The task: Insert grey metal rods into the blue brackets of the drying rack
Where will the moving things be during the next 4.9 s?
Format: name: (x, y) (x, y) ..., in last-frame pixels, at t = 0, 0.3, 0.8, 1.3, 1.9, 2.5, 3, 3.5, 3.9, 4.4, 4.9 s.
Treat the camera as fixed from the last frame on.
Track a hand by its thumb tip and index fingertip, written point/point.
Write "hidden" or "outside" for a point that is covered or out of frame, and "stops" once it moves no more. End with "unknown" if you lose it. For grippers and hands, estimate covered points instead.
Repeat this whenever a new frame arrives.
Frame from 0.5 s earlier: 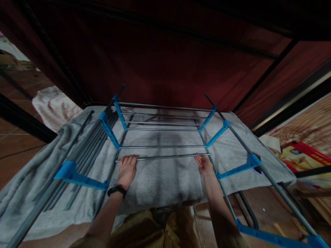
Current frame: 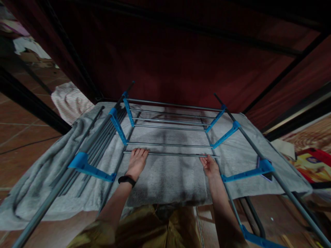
left hand: (143, 157)/(150, 153) (148, 157)/(154, 154) (150, 157)/(153, 155) (149, 158)/(154, 154) (149, 157)/(151, 153) (147, 156)/(150, 153) (138, 154)/(138, 151) (134, 150)/(124, 147) (132, 147)/(128, 146) (137, 144)/(134, 144) (148, 143)/(145, 141)
right hand: (207, 155)/(208, 157) (206, 157)/(208, 158) (207, 157)/(208, 159) (207, 157)/(209, 159) (208, 158)/(209, 158) (210, 152)/(211, 152) (214, 152)/(215, 153) (211, 158)/(211, 158) (209, 160)/(209, 160) stops

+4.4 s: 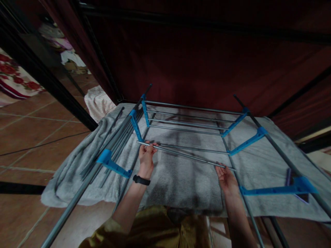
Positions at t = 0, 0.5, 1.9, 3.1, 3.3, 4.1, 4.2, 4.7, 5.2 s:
grey metal rod: (185, 155) (181, 151) (155, 129) (168, 96) (171, 90) (195, 133) (192, 137) (189, 146) (181, 154)
left hand: (153, 144)/(149, 144) (163, 144)/(160, 142) (180, 146)/(177, 139) (187, 157)/(186, 150) (183, 155)/(184, 147) (168, 152)/(171, 148) (167, 152)/(170, 148) (166, 155)/(170, 150) (164, 158)/(170, 154)
right hand: (225, 167)/(225, 167) (224, 168)/(224, 167) (206, 170)/(204, 172) (185, 175)/(183, 171) (187, 175)/(185, 170) (200, 169)/(198, 166) (201, 168)/(199, 166) (209, 166)/(206, 164) (220, 164)/(219, 163)

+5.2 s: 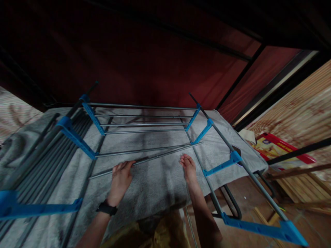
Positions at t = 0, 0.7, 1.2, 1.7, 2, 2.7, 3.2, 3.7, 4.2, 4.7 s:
grey metal rod: (148, 158) (148, 163) (151, 162) (154, 162) (154, 163) (155, 163) (152, 163) (150, 162) (149, 161) (147, 160)
left hand: (128, 170)/(135, 162) (125, 175)/(134, 165) (128, 171)/(133, 166) (127, 173)/(132, 167) (127, 173)/(132, 166) (128, 173)/(133, 167) (127, 173)/(131, 166) (118, 172)/(118, 166) (112, 172)/(111, 166) (110, 169)/(107, 165)
right hand: (185, 158)/(185, 157) (188, 155)/(190, 156) stops

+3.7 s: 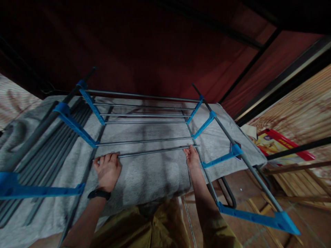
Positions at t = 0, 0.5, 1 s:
left hand: (118, 160)/(119, 155) (113, 160)/(111, 155) (110, 158)/(107, 153)

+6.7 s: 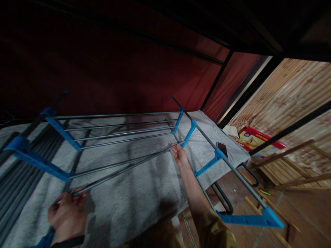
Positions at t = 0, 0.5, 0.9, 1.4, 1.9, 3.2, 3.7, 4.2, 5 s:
grey metal rod: (131, 166) (131, 166) (129, 167) (133, 161) (132, 155) (127, 157) (133, 154) (132, 151) (133, 150)
right hand: (176, 144)/(176, 145) (176, 145)/(177, 145) (176, 145)/(176, 145) (177, 146)/(177, 145) (177, 145)/(177, 144) (165, 148)/(164, 151) (130, 162)/(125, 155) (127, 157)/(114, 154) (128, 156)/(113, 152)

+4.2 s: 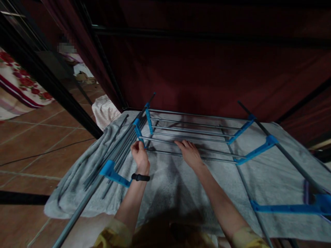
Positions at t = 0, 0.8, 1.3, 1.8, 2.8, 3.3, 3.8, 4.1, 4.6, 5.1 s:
left hand: (142, 142)/(140, 143) (143, 138)/(140, 133) (142, 138)/(141, 132) (142, 138)/(141, 134) (145, 145)/(143, 139) stops

